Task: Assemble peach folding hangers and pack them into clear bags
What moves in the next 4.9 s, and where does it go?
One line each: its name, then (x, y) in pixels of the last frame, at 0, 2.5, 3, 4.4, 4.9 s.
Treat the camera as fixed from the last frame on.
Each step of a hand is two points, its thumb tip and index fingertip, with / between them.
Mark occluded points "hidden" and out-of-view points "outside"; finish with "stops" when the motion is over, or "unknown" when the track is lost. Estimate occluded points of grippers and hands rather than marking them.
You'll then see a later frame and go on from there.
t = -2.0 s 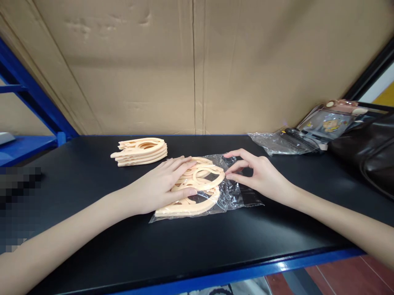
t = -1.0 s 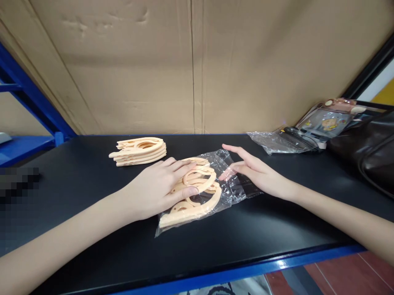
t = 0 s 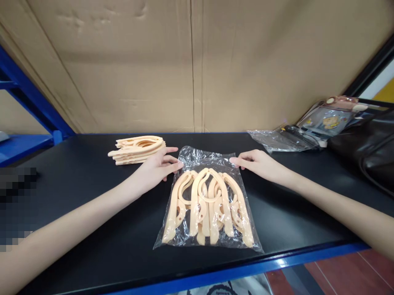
left hand: (185, 162)/(178, 150) (168, 190)/(186, 183) (175, 190)/(185, 183) (177, 183)/(183, 184) (177, 188)/(184, 186)
right hand: (230, 160)/(240, 171) (241, 184)/(232, 187) unknown

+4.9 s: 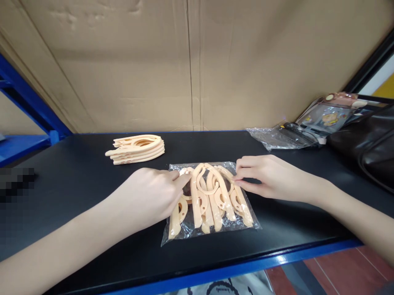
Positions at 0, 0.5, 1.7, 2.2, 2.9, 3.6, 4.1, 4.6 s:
clear bag filled with peach hangers: (208, 201) (210, 188) (202, 140) stops
clear plastic bag: (280, 138) (280, 138) (280, 138) (274, 137) (234, 195) (218, 186) (216, 185) (233, 198)
left hand: (175, 187)/(182, 184) (185, 178)/(196, 160) (153, 156)/(145, 127) (174, 164)/(176, 143) (204, 209)/(212, 198) (188, 187)/(197, 167) (189, 190)/(192, 163) (194, 176)/(194, 154)

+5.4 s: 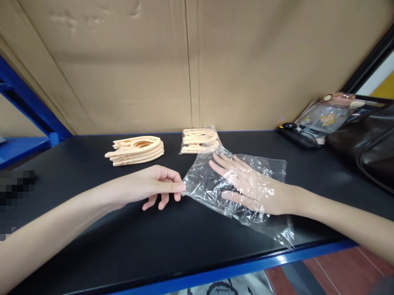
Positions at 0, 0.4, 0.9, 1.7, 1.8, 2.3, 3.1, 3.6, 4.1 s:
clear plastic bag: (233, 190) (229, 188) (213, 188) (211, 198) (211, 198) (211, 198) (210, 195) (203, 193) (203, 193)
left hand: (191, 191)/(180, 199) (189, 190)/(178, 195) (173, 201)/(151, 210) (185, 184)/(186, 162) (186, 186)/(187, 163) (188, 212)/(192, 169) (187, 212)/(188, 168) (173, 169)/(176, 144) (147, 149)/(141, 136)
right hand: (224, 198)/(210, 164) (224, 212)/(211, 163) (228, 206)/(212, 169) (230, 217)/(211, 175) (230, 216)/(212, 175) (243, 224)/(216, 177) (243, 220)/(217, 176) (237, 165)/(233, 160) (235, 168)/(231, 164)

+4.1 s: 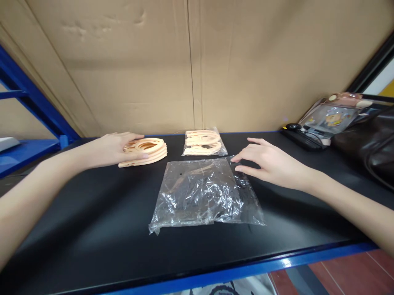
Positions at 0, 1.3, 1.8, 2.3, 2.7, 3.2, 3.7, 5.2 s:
peach folding hanger: (144, 144) (213, 189) (244, 146) (254, 169) (246, 170) (223, 174) (217, 171) (197, 174)
left hand: (150, 151)/(145, 138) (218, 209)/(212, 166) unknown
right hand: (237, 170)/(233, 166) (219, 214)/(210, 166) (249, 164)/(241, 125) (266, 178)/(241, 147) (256, 185)/(234, 148) (231, 190)/(219, 154) (236, 176)/(222, 148) (230, 180)/(215, 158)

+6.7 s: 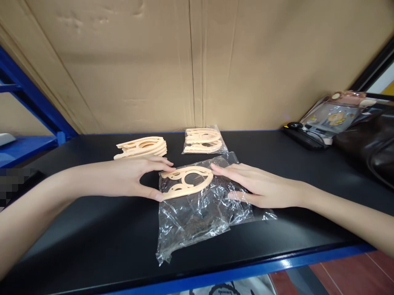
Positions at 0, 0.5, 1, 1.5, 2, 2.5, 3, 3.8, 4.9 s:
peach folding hanger: (142, 144) (142, 144) (142, 144) (145, 141) (204, 166) (221, 185) (276, 168) (287, 171) (234, 197)
left hand: (163, 195)/(176, 171) (167, 154)/(164, 143) (142, 154)/(133, 138) (141, 152)/(137, 129) (194, 186)/(198, 149) (206, 210)/(214, 162) (189, 178)/(198, 165) (192, 184)/(204, 171) (191, 184)/(204, 170)
right hand: (232, 196)/(211, 166) (238, 183)/(219, 150) (240, 166)/(228, 148) (239, 166)/(228, 149) (229, 192)/(222, 152) (231, 206)/(218, 164) (285, 179)/(260, 152) (300, 182)/(277, 147) (253, 209)/(225, 175)

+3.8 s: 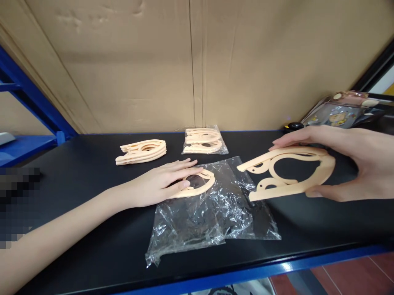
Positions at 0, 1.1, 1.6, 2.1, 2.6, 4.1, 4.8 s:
peach folding hanger: (289, 172) (234, 198) (233, 204) (221, 210) (211, 215) (192, 218) (192, 218)
left hand: (191, 185)/(204, 172) (191, 185)/(203, 171) (191, 185)/(203, 170) (191, 187)/(203, 169) (195, 196)/(203, 169) (167, 148)/(166, 131) (149, 151)/(141, 136)
right hand: (303, 184)/(278, 147) (253, 210)/(226, 176) (252, 214)/(222, 176) (248, 228)/(218, 183) (243, 217)/(216, 181) (238, 172)/(224, 159) (237, 173)/(226, 155)

